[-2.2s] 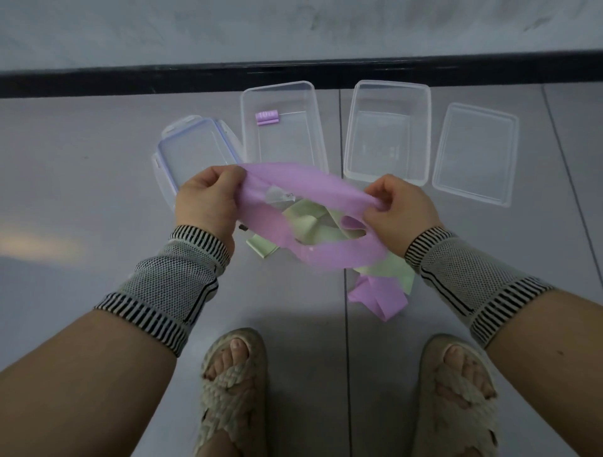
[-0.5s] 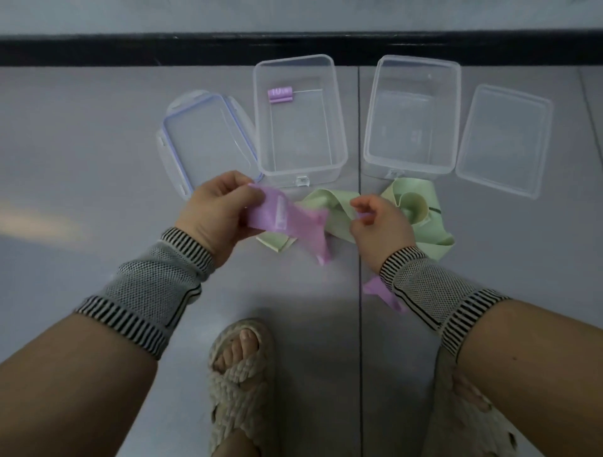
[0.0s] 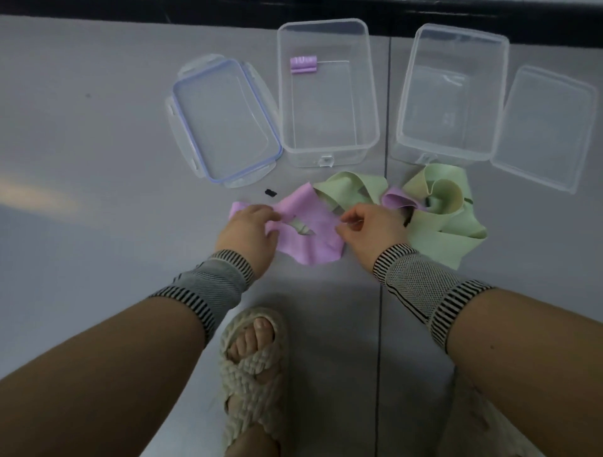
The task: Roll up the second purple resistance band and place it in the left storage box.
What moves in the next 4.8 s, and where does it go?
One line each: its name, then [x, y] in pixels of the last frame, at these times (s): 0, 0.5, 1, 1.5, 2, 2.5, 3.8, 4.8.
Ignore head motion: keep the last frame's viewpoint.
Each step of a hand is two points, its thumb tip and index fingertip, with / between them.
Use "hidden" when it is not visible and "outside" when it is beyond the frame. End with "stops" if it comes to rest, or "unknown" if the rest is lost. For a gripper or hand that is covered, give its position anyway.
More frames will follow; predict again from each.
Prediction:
purple resistance band: [297, 226] [289, 223] [305, 218] [304, 217] [304, 212] [334, 167] hidden hidden
left hand: [272, 224]/[278, 210] [276, 241]/[274, 202] [283, 241]/[281, 202] [281, 239]/[272, 201] [240, 226]/[227, 217] [243, 190]/[238, 182] unknown
right hand: [339, 223]/[342, 219] [341, 213]/[338, 215] [367, 210]/[364, 199] [376, 184]/[369, 187] [374, 178]/[375, 180] [439, 150]/[446, 144] unknown

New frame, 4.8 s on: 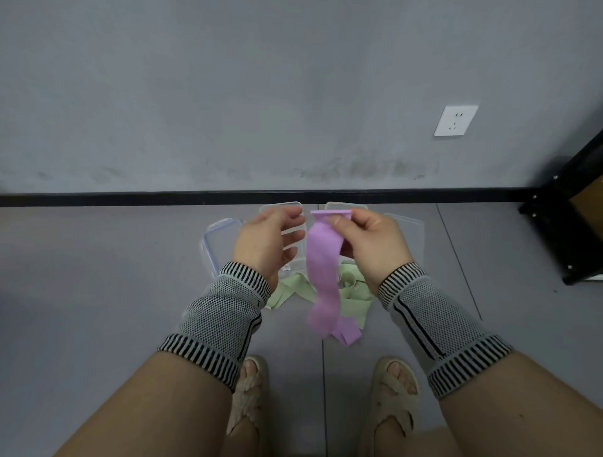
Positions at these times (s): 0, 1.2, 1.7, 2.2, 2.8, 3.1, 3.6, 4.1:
purple resistance band: [324, 264] [320, 251] [322, 259] [322, 256] [321, 258] [325, 269] [319, 260] [320, 269]
left hand: [293, 221]/[303, 210] [316, 220]/[320, 219] [314, 215]/[317, 215] [317, 216]/[320, 217] [323, 220]/[326, 220] [323, 223]/[331, 223] [312, 231]/[322, 231] [317, 220]/[322, 234]

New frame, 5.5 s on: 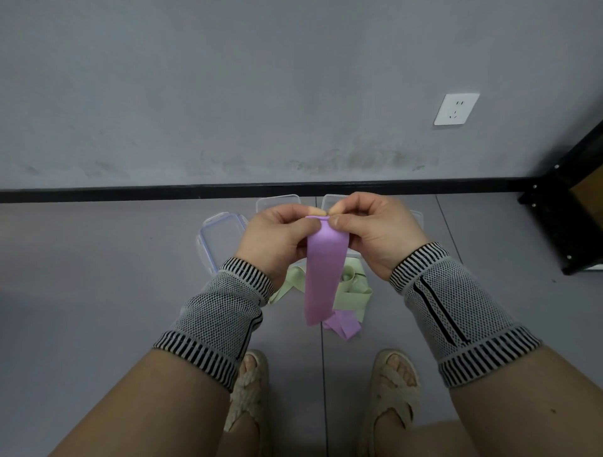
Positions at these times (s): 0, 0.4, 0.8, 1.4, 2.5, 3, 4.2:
purple resistance band: [324, 266] [328, 257] [321, 261] [325, 250] [321, 253] stops
left hand: [320, 225]/[326, 218] [329, 222]/[330, 218] [322, 219]/[321, 216] [322, 220]/[318, 214] stops
right hand: [326, 225]/[331, 218] [329, 217]/[332, 214] [327, 214]/[327, 210] [326, 220]/[329, 215] [331, 210]/[332, 203] stops

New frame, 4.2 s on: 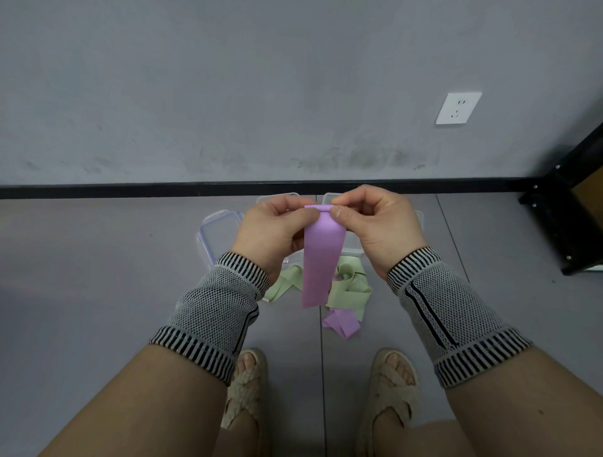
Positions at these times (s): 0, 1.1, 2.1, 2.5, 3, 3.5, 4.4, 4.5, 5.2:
purple resistance band: [321, 253] [324, 251] [323, 243] [319, 249] [314, 257] [314, 245] [297, 251] [299, 253] [302, 240]
left hand: [317, 212]/[319, 209] [314, 213]/[315, 205] [313, 214]/[312, 207] [311, 214]/[312, 207] [317, 230]/[308, 214] [302, 223]/[314, 213] [312, 228]/[307, 213] [309, 227]/[304, 220] [315, 224]/[296, 227]
right hand: [330, 212]/[333, 206] [331, 212]/[331, 206] [331, 213]/[330, 205] [331, 215]/[332, 210] [328, 234]/[322, 228] [330, 234]/[322, 229] [309, 267]/[302, 221] [313, 266]/[307, 220] [317, 257]/[314, 213]

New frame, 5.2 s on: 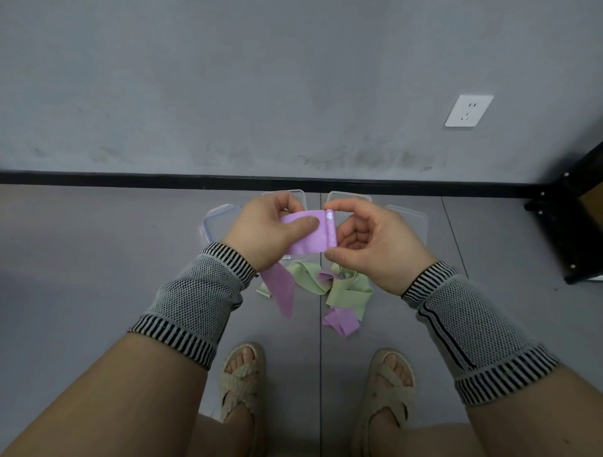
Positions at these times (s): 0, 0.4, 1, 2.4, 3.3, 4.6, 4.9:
left hand: [322, 220]/[303, 223] [335, 219]/[307, 222] [329, 225]/[311, 222] [331, 218]/[320, 222] [314, 211]/[312, 226] [325, 209]/[321, 220] [326, 211]/[321, 223]
right hand: [323, 253]/[322, 209] [321, 245]/[316, 209] [326, 236]/[314, 208] [319, 237]/[321, 214] [339, 228]/[332, 206] [330, 226]/[329, 208] [327, 234]/[320, 204]

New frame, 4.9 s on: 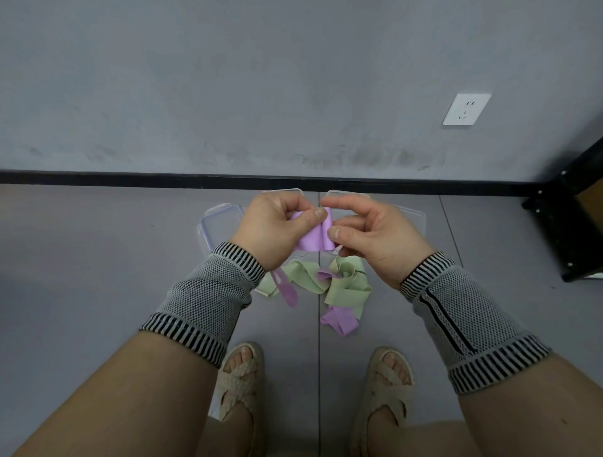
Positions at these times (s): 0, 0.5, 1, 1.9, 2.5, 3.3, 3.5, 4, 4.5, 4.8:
left hand: [324, 210]/[319, 221] [317, 212]/[306, 226] [328, 206]/[316, 212] [323, 218]/[317, 214] [311, 215]/[301, 222] [324, 215]/[308, 213] [325, 217]/[313, 216] [328, 214]/[319, 215] [328, 224]/[318, 223] [314, 219]/[304, 229]
right hand: [325, 233]/[318, 202] [333, 230]/[331, 206] [314, 237]/[318, 201] [313, 248]/[311, 202] [329, 243]/[325, 199] [314, 235]/[314, 195] [328, 229]/[320, 197] [324, 229]/[321, 192] [331, 234]/[322, 206] [331, 234]/[322, 207]

